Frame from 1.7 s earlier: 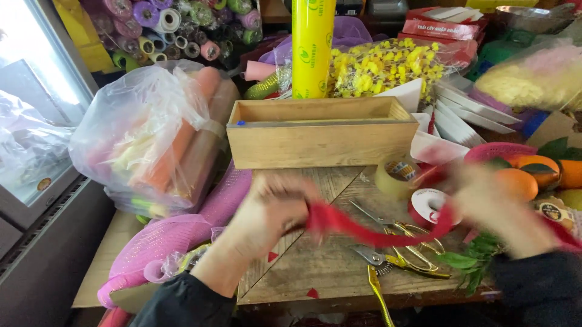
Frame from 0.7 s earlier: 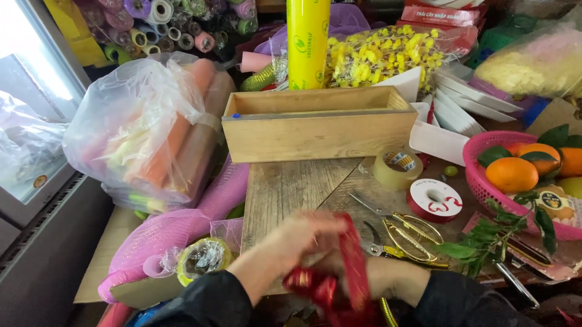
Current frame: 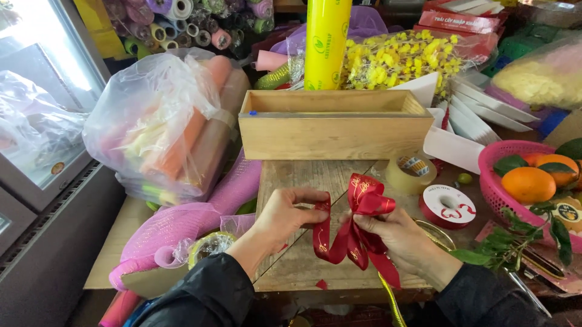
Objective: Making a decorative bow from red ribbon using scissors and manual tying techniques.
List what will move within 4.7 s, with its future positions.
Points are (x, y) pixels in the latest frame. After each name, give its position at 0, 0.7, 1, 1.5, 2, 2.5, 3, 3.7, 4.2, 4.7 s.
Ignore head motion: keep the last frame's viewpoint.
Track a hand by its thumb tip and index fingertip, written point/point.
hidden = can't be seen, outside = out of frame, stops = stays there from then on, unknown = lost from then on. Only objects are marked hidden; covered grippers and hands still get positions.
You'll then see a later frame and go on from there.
red ribbon bow: (360, 221) (355, 223) (358, 220) (363, 217) (358, 226) (364, 204) (349, 196) (275, 169) (265, 170) (233, 158)
left hand: (327, 216)/(328, 199) (337, 225)/(343, 202) (340, 225)/(344, 195) (343, 216)/(345, 190) (352, 235)/(359, 206) (353, 205)/(336, 199) (344, 196)/(335, 193) (271, 165)/(268, 166) (260, 169)/(256, 169) (233, 157)/(234, 157)
right hand: (356, 216)/(349, 218) (352, 218)/(352, 226) (352, 217)/(357, 226) (361, 211)/(355, 204) (352, 227)/(345, 218) (356, 202)/(355, 197) (347, 194)/(348, 186) outside outside (345, 255)/(340, 270)

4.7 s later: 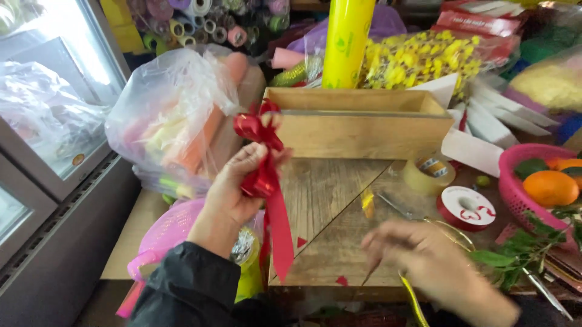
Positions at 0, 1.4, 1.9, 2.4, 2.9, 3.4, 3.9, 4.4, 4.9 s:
red ribbon bow: (265, 153) (285, 151) (321, 175) (329, 175) (302, 166) (324, 180) (330, 177) (353, 169) (348, 182)
yellow-handled pruning shears: (409, 286) (413, 226) (391, 238) (425, 229) stops
gold twist tie: (368, 207) (306, 174) (333, 153) (335, 151) (376, 249) (348, 182) (345, 179) (350, 181) (356, 183)
left hand: (264, 152)/(265, 151) (283, 153)/(281, 155) (317, 174)/(314, 173) (327, 176)/(324, 178) (296, 165)/(294, 168) (318, 178)/(314, 178) (330, 171)/(324, 179) (335, 185)/(335, 188) (342, 180)/(338, 171)
right hand: (374, 250)/(369, 265) (400, 250)/(397, 206) (384, 250)/(387, 252) (369, 201)/(354, 190) (373, 247)/(373, 248) (368, 194)/(364, 191) (371, 189)/(365, 185) (344, 195)/(343, 163) (361, 181)/(358, 178)

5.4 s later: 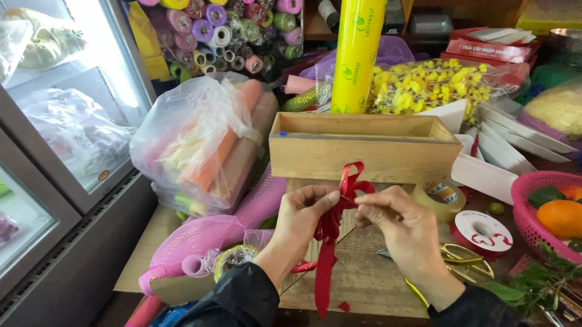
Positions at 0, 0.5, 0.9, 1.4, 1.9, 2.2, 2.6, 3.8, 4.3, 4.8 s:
red ribbon bow: (340, 200) (351, 198) (354, 206) (367, 211) (393, 207) (371, 207) (374, 215) (372, 212) (376, 217) (367, 225)
gold twist tie: (351, 218) (366, 211) (361, 208) (368, 214) (372, 213) (374, 213) (375, 213) (372, 228) (377, 217) hidden
left hand: (338, 195)/(339, 195) (345, 195)/(349, 197) (349, 200)/(351, 204) (362, 205)/(364, 209) (376, 226)/(396, 221) (366, 215)/(366, 208) (374, 222)/(375, 215) (368, 214)/(366, 212) (374, 223)/(373, 217) (363, 235)/(366, 222)
right hand: (361, 210)/(355, 203) (361, 220)/(361, 209) (372, 227)/(356, 220) (383, 217)/(379, 217) (387, 223)/(405, 229) (410, 204)/(407, 197) (383, 217)/(379, 212) (385, 229)/(393, 195) (383, 221)/(384, 219) (371, 230)/(367, 222)

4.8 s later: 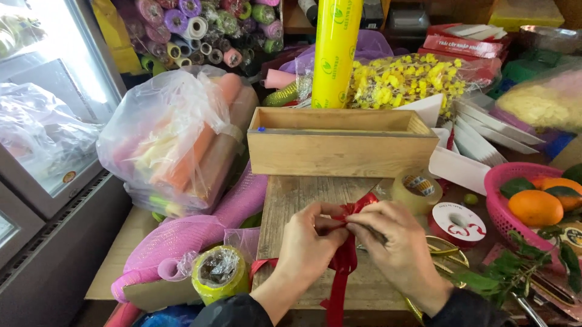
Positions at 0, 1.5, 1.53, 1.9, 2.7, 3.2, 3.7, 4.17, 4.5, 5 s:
red ribbon bow: (347, 223) (352, 207) (355, 207) (358, 213) (352, 229) (351, 230) (356, 225) (354, 225) (353, 230) (395, 195)
gold twist tie: hidden (354, 167) (359, 180) (363, 195) (358, 205) (360, 202) (368, 197) (366, 193) (365, 196) (399, 171)
left hand: (343, 232)/(346, 219) (345, 232)/(349, 231) (346, 228)/(344, 224) (334, 200)/(337, 204) (347, 223)/(342, 221) (345, 222)/(344, 218) (352, 224)/(351, 219) (353, 229)/(343, 219) (352, 230)/(349, 224) (327, 241)/(330, 219)
right hand: (351, 227)/(347, 219) (353, 207)/(350, 199) (357, 207)/(354, 199) (377, 202)/(370, 197) (368, 212)/(361, 202) (351, 219)/(358, 225) (359, 208)/(360, 211) (357, 210)/(357, 221) (355, 218)/(360, 232) (401, 204)/(397, 189)

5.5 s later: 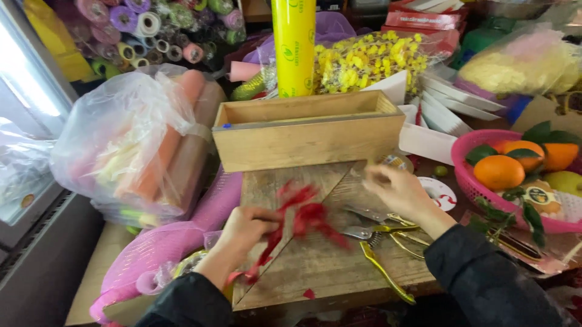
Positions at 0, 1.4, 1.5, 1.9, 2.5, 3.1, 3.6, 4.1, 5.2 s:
red ribbon bow: (302, 214) (286, 221) (286, 219) (277, 217) (273, 201) (269, 188) (275, 193) (271, 190) (222, 182)
gold-handled scissors: (397, 227) (397, 227) (397, 227) (394, 225) (371, 211) (312, 251) (314, 248) (316, 249) (283, 251)
left hand: (278, 227)/(280, 218) (278, 231)/(279, 209) (277, 231)/(279, 207) (270, 229)/(269, 192) (278, 216)/(264, 166) (279, 220)/(269, 155) (280, 221)/(273, 157) (278, 221)/(268, 155) (271, 199)/(237, 143)
right hand: (361, 184)/(366, 169) (341, 215)/(342, 213) (339, 212)/(339, 211) (415, 253)/(412, 220) (366, 244)/(366, 225) (340, 255)/(330, 262) (338, 254)/(342, 263) (335, 252)/(333, 259) (329, 229)/(289, 265)

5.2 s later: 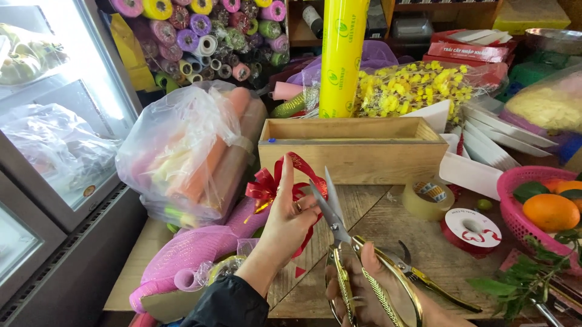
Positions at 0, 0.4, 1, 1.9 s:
gold-handled scissors: (347, 250) (346, 242) (347, 245) (435, 239)
gold twist tie: (262, 208) (267, 221) (266, 210) hidden
left hand: (315, 209)/(288, 154) (326, 210)/(293, 155) (322, 214)/(289, 156) (296, 202)/(280, 161)
right hand: (369, 244)/(326, 275) (361, 232)/(323, 266) (357, 232)/(343, 288) (422, 245)/(453, 260)

